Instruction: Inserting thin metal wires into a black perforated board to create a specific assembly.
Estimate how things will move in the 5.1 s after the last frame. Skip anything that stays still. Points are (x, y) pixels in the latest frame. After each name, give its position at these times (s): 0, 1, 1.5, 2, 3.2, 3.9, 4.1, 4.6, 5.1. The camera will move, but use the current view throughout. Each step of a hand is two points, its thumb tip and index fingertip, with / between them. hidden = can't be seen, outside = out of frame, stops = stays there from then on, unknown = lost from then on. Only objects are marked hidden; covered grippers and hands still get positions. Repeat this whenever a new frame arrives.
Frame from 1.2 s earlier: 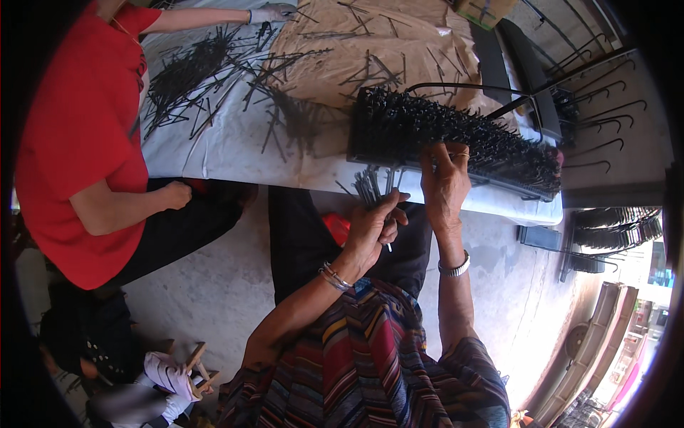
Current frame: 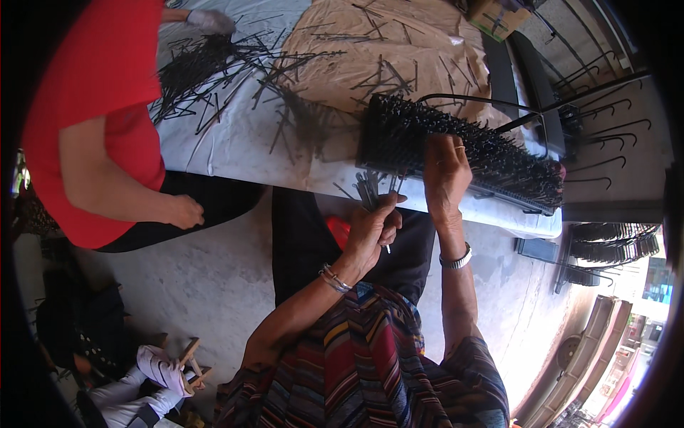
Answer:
bundle of thin dark metal wires: (373, 198) (373, 199) (375, 200) (375, 195) (273, 138) (287, 122) (295, 135) (339, 172) (353, 188)
left hand: (391, 194)/(403, 203) (391, 195)/(404, 199) (397, 199)/(407, 205) (395, 195)/(406, 199) (289, 124)/(295, 130) (293, 115)/(299, 132) (304, 127)/(312, 142) (350, 162)/(358, 179) (365, 176)/(374, 192)
right hand: (433, 142)/(434, 138) (450, 146)/(451, 143) (436, 141)/(437, 137) (428, 146)/(429, 140) (465, 169)/(465, 168) (456, 147)/(455, 149) (455, 146)/(454, 147) (447, 136)/(446, 138) (441, 139)/(440, 136)

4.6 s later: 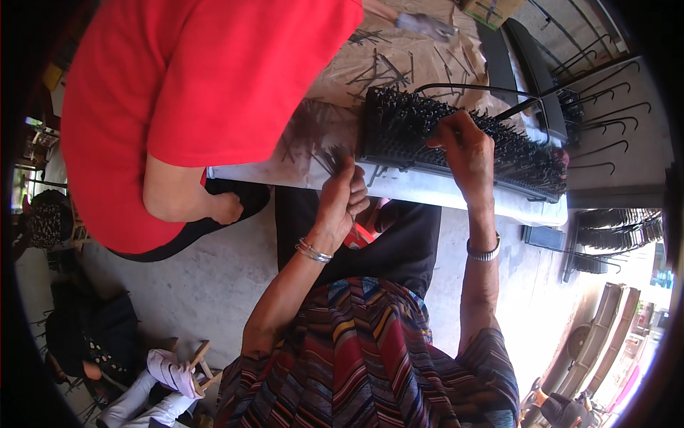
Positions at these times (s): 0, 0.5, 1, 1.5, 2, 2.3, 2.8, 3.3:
bundle of thin dark metal wires: (339, 168) (353, 183) (361, 182) (368, 187) (370, 188) (368, 188) (359, 177) (355, 168)
left hand: (349, 158)/(358, 174) (365, 170)/(375, 186) (370, 169)/(380, 185) (379, 173)/(387, 191) (381, 173)/(388, 192) (380, 172)/(387, 190) (370, 161)/(379, 177) (361, 149)/(374, 163)
right hand: (446, 127)/(444, 129) (439, 130)/(438, 127) (436, 119)/(434, 121) (438, 128)/(437, 129) (442, 127)/(441, 130) (435, 128)/(434, 131) (428, 139)/(424, 131) (396, 225)/(396, 210)

